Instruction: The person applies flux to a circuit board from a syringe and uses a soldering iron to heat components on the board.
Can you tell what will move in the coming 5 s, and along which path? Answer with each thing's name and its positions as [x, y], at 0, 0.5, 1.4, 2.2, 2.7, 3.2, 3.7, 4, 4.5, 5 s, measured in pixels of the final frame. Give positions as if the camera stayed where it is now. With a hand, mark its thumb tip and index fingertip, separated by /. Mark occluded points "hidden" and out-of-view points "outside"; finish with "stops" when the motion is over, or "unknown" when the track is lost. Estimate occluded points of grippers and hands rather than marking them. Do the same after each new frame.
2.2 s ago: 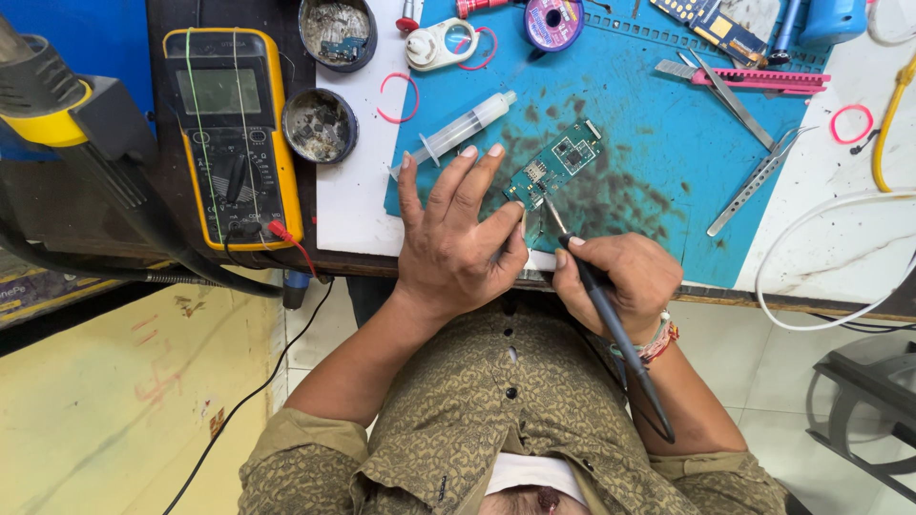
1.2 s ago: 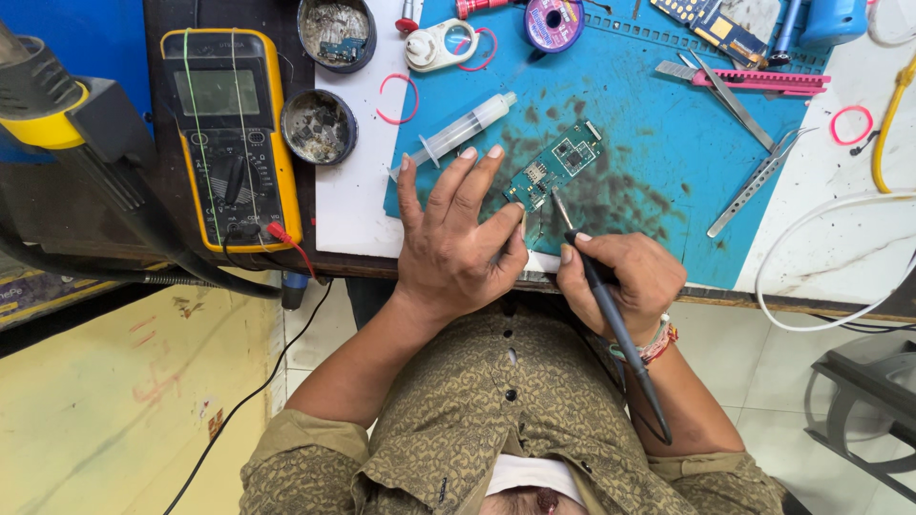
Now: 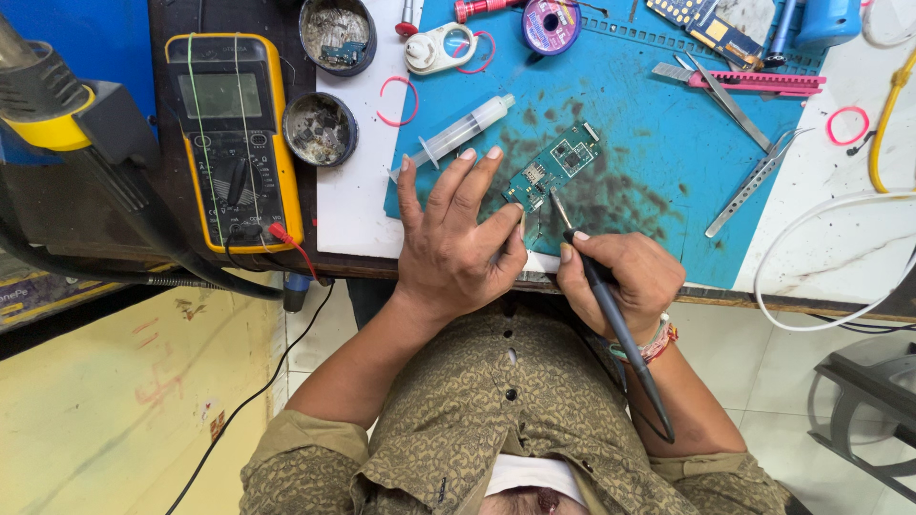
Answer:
black-handled soldering iron: [603, 298] [613, 302] [601, 296] [601, 294] [606, 299] [624, 296] [751, 234] [661, 271] stops
plastic flux syringe: [458, 133] [458, 133] [458, 133] [458, 133] [458, 133] [447, 135] [491, 200] [495, 205] stops
curved perforated metal tweezers: [750, 186] [750, 186] [750, 186] [750, 186] [750, 186] [750, 186] [758, 174] [628, 232] [621, 228] [620, 231]
left hand: [520, 228]/[512, 213] [522, 229]/[517, 205] [529, 234]/[530, 200] [530, 232]/[530, 199] [517, 224]/[510, 186] [448, 165]/[421, 136] [468, 205]/[478, 187] [471, 210]/[482, 194] stops
right hand: [569, 245]/[582, 239] [584, 247]/[600, 242] [571, 243]/[585, 238] [572, 244]/[586, 239] [580, 247]/[596, 242] [598, 243]/[609, 226] [743, 192]/[772, 178] [604, 230]/[643, 208] [597, 225]/[637, 206] [597, 229]/[635, 208]

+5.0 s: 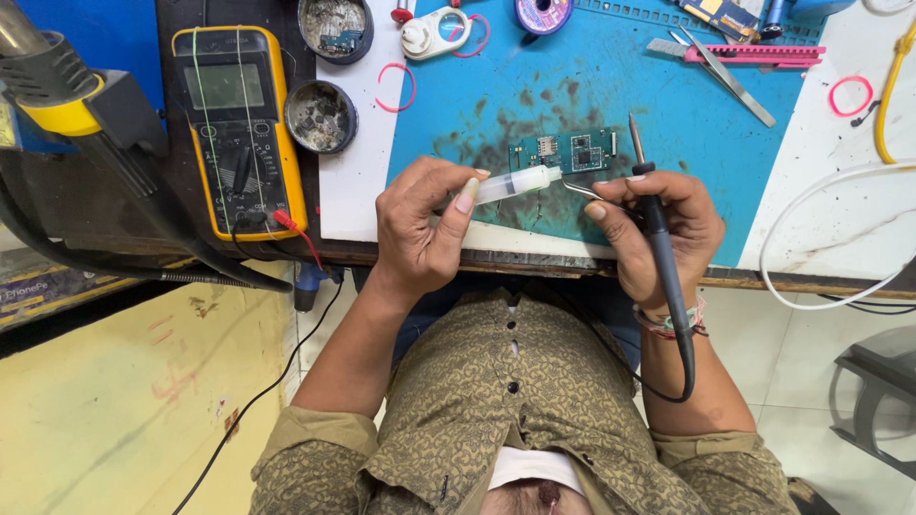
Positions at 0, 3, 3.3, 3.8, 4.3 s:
black-handled soldering iron: [660, 240] [715, 49] [671, 213] [602, 269] [592, 268]
plastic flux syringe: [492, 189] [418, 86] stops
curved perforated metal tweezers: [620, 205] [477, 211] [478, 212] [491, 209] [495, 211]
left hand: [466, 186]/[479, 173] [510, 187]/[501, 176] [511, 190]/[505, 179] [518, 192]/[513, 181] [521, 191]/[516, 181]
right hand: [597, 206]/[634, 182] outside [631, 167]/[636, 132] [574, 226]/[591, 220] [562, 226]/[579, 219]

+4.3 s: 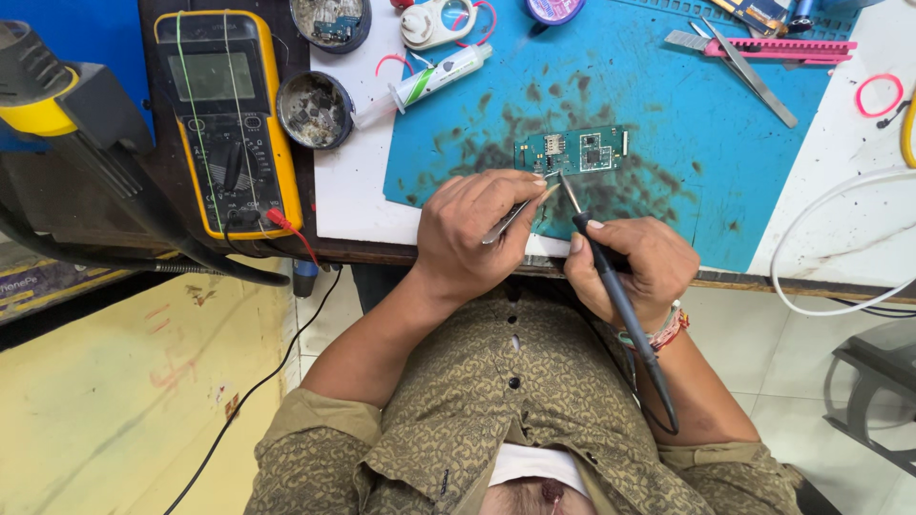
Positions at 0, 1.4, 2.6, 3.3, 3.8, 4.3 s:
curved perforated metal tweezers: [510, 219] [509, 216] [508, 218] [496, 168] [569, 76] [569, 76]
left hand: [539, 199]/[534, 189] [537, 197]/[534, 189] [538, 198]/[534, 190] [509, 147]/[514, 121] unknown

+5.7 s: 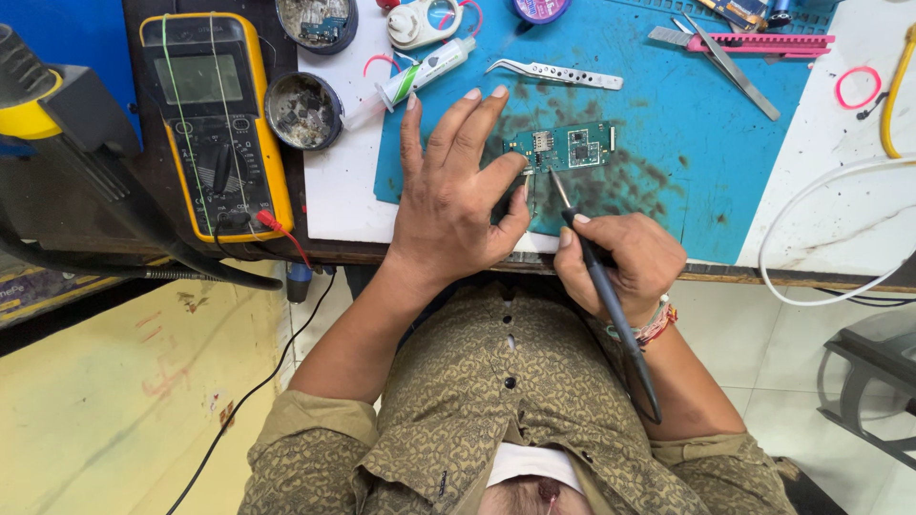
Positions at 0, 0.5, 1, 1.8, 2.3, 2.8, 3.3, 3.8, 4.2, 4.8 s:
black-handled soldering iron: [598, 276] [598, 276] [596, 276] [590, 275] [590, 276] [592, 277] [590, 276] [596, 249] [583, 224] [640, 245]
green circuit board: [561, 147] [561, 147] [561, 147] [561, 147] [561, 147] [561, 147] [561, 147] [563, 151] [541, 154] [541, 162]
right hand: [569, 228]/[582, 223] [569, 229]/[583, 223] [567, 228]/[580, 223] [558, 230]/[572, 222] [558, 231]/[570, 222] [558, 230]/[573, 221] [558, 230]/[572, 222] [571, 212]/[582, 190] [557, 191]/[565, 141] [613, 203]/[626, 176]

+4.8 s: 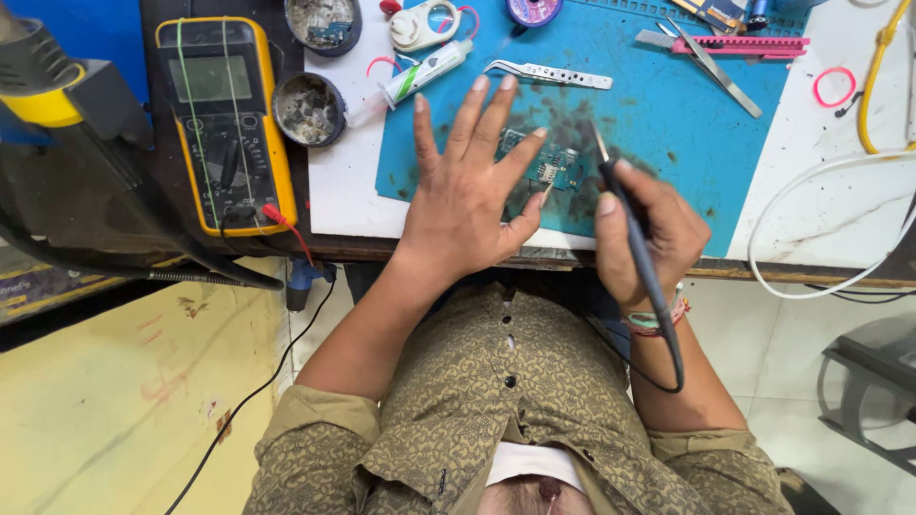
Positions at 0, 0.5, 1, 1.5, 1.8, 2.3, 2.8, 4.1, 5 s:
black-handled soldering iron: [635, 236] [623, 243] [621, 243] [618, 243] [618, 244] [617, 244] stops
right hand: [610, 196]/[622, 170] [588, 203]/[604, 194] [584, 204]/[600, 195] [587, 205]/[599, 195] [586, 204]/[600, 196] [585, 204]/[597, 194] [589, 207]/[601, 199] stops

